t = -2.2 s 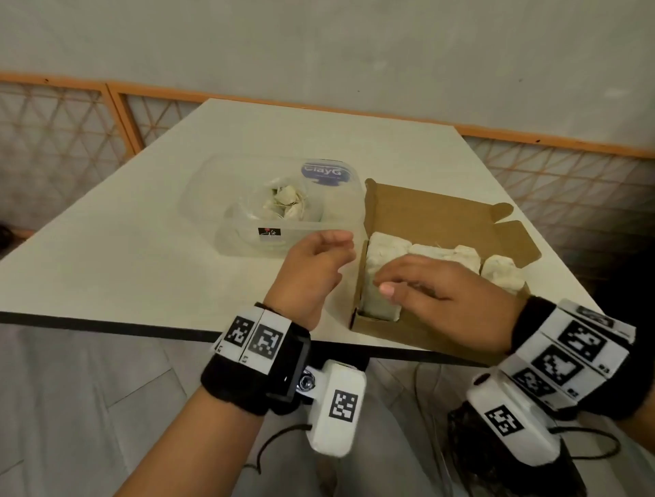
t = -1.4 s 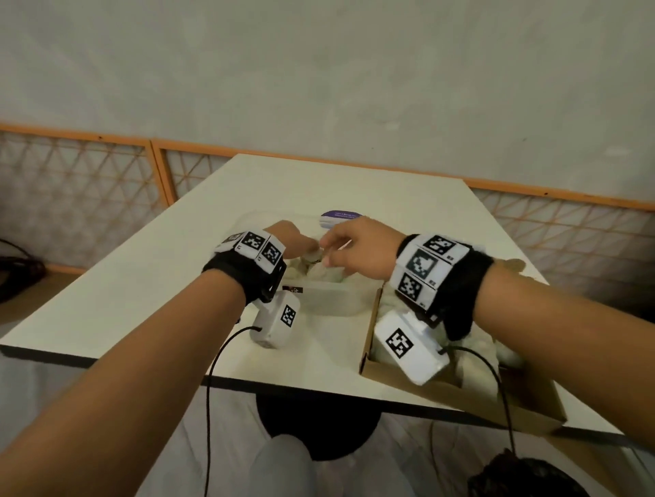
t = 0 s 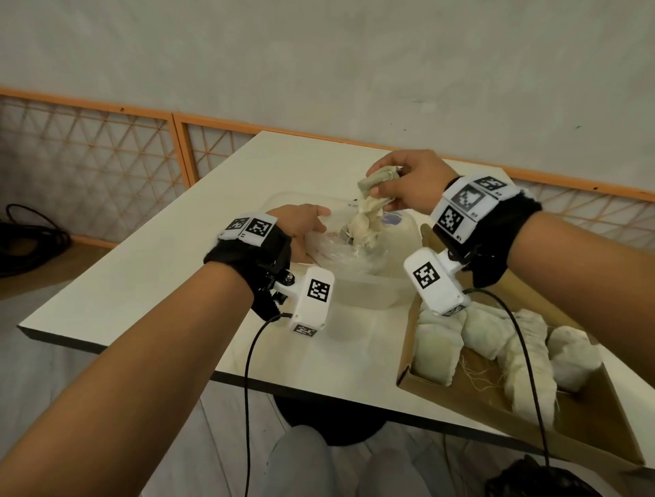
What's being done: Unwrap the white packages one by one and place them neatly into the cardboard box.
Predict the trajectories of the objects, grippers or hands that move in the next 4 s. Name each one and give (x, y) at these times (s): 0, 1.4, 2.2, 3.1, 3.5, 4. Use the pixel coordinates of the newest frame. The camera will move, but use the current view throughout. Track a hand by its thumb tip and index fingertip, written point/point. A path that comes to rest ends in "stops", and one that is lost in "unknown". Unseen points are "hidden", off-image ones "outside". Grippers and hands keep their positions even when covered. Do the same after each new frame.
bunch of white tea bags: (372, 200) (391, 235) (405, 182) (408, 191) (449, 174) (604, 177)
left hand: (319, 229)/(334, 218) (329, 242)/(335, 228) (383, 226)/(366, 199) (327, 216)/(335, 225) (340, 194)/(330, 168) (388, 212)/(399, 208)
right hand: (374, 194)/(368, 180) (380, 243)/(373, 221) (398, 188)/(408, 169) (377, 199)/(377, 192) (419, 175)/(421, 168) (527, 165)/(529, 154)

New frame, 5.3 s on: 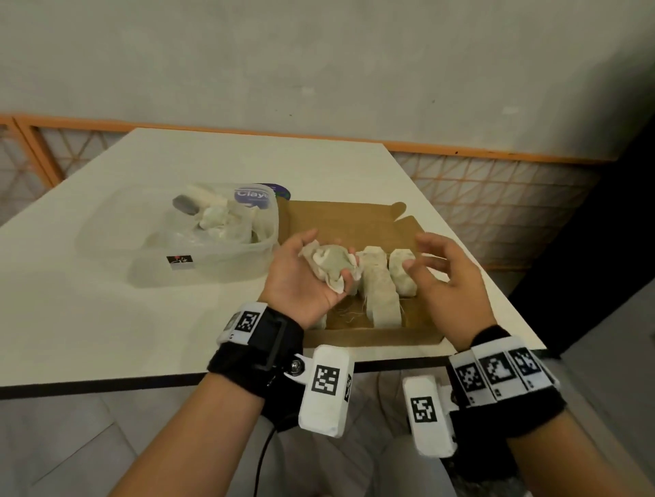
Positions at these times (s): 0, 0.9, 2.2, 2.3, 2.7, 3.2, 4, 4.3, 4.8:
bunch of white tea bags: (333, 265) (362, 264) (305, 253) (294, 250) (266, 259) (254, 274) stops
white tea bag: hidden hidden (322, 238) (309, 235) (301, 217) (331, 294) (283, 307) (282, 299) (282, 296)
left hand: (322, 229)/(339, 242) (366, 249)/(373, 255) (311, 237)/(319, 235) (305, 232)/(313, 228) (272, 241)/(274, 240) (259, 268)/(264, 266) (261, 268)/(270, 264) stops
right hand: (407, 258)/(413, 234) (373, 254)/(376, 246) (327, 213)/(327, 212) (310, 223)/(316, 218) (313, 196)/(321, 193) (337, 289)/(340, 285) (310, 324)/(306, 335) (294, 325)/(294, 318) (270, 349)/(282, 300)

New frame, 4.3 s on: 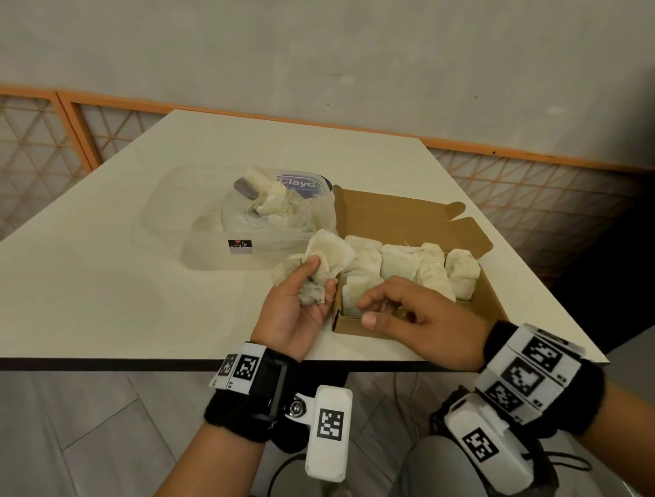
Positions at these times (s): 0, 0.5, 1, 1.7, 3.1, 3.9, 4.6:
white tea bag: (330, 252) (330, 253) (341, 247) (366, 295) stops
right hand: (361, 319)/(355, 311) (349, 342)/(340, 293) (344, 233)/(348, 234) (369, 277)/(369, 277) (367, 278)/(375, 299) (382, 307)/(372, 315) (354, 316)/(361, 330)

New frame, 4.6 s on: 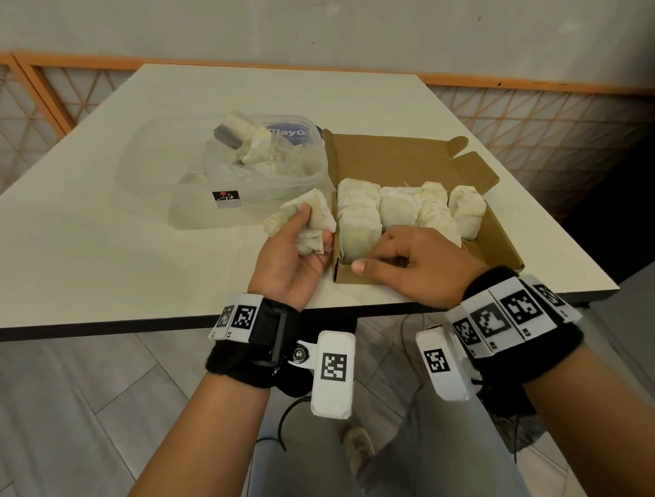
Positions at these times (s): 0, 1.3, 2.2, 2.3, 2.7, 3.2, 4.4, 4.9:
bunch of white tea bags: (305, 220) (303, 234) (305, 234) (304, 235) (303, 235) (343, 197) (432, 181) hidden
white tea bag: (315, 209) (377, 238) (359, 236) stops
left hand: (310, 206)/(315, 210) (317, 202)/(320, 203) (316, 203)/(319, 204) (316, 203)/(319, 202) (283, 190)/(313, 203) (330, 165)/(368, 165) (440, 111)/(491, 170) (489, 131)/(482, 186)
right hand: (352, 261)/(361, 276) (377, 230)/(375, 229) (356, 249)/(372, 248) (357, 251)/(369, 247) (348, 245)/(374, 219) (352, 227)/(370, 186) (441, 189)/(443, 175) (446, 177)/(460, 160)

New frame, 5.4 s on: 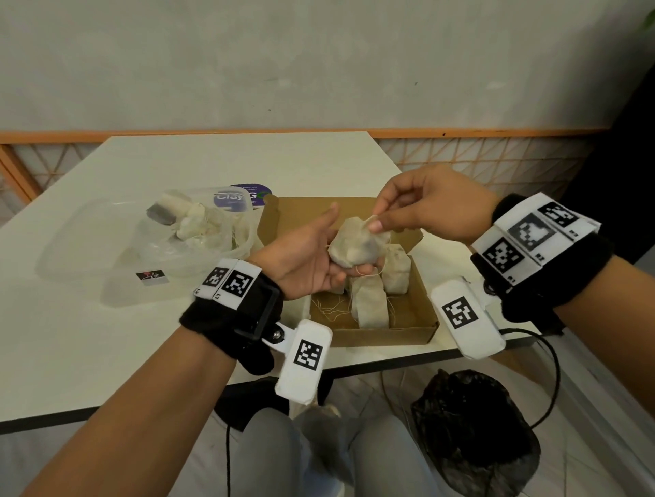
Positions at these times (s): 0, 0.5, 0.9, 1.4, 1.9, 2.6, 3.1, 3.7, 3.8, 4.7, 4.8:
white tea bag: (356, 243) (360, 238) (375, 235) (406, 295) (399, 277) hidden hidden (390, 277) stops
bunch of white tea bags: (183, 216) (183, 216) (183, 216) (183, 216) (183, 216) (183, 216) (167, 235) (216, 235) (215, 235) (207, 246) (196, 229)
left hand: (338, 202)/(375, 238) (368, 242)/(375, 239) (357, 234)/(354, 220) (274, 287)/(270, 249) (273, 287)/(270, 252) (145, 207)/(129, 195) (155, 240)/(163, 222) (86, 222)/(104, 206) (86, 224)/(104, 208) (93, 225)/(103, 210) (97, 227)/(106, 209)
right hand: (364, 229)/(372, 219) (361, 222)/(371, 218) (381, 229)/(389, 227) (400, 283)/(402, 277) (400, 261)/(407, 238) (206, 226)/(206, 211) (161, 221)/(155, 212) (213, 210)/(203, 210) (204, 225)/(190, 215) (213, 258)/(192, 260) (205, 247)/(184, 235)

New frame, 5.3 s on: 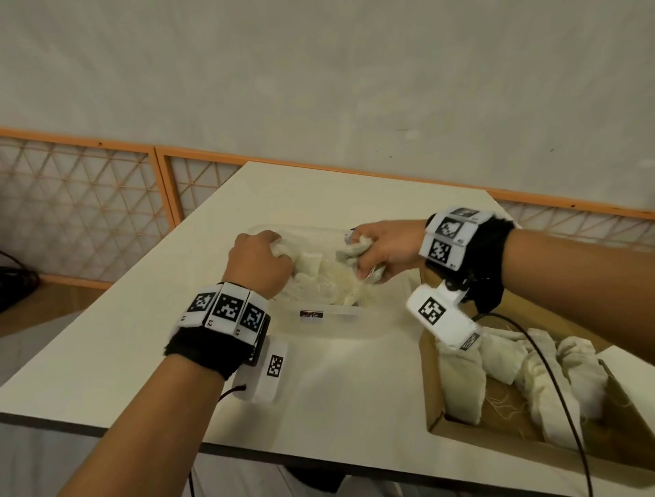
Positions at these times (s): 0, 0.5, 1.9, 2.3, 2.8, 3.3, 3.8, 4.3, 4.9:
bunch of white tea bags: (358, 256) (335, 292) (350, 230) (361, 222) (579, 311) (623, 392) (514, 341) (474, 338) (521, 374)
left hand: (281, 257)/(279, 236) (278, 255)/(276, 234) (344, 210)/(362, 225) (323, 190)/(345, 248) (327, 215)/(335, 228) (536, 293)/(560, 296) (534, 304)/(570, 324) (492, 301)/(502, 309) (555, 353)/(562, 354)
right hand: (359, 276)/(350, 256) (342, 305)/(339, 303) (337, 229)/(337, 225) (361, 224)/(353, 216) (569, 311)/(549, 288) (615, 394)/(595, 346) (515, 351)/(503, 272) (653, 390)/outside (598, 407)/(590, 372)

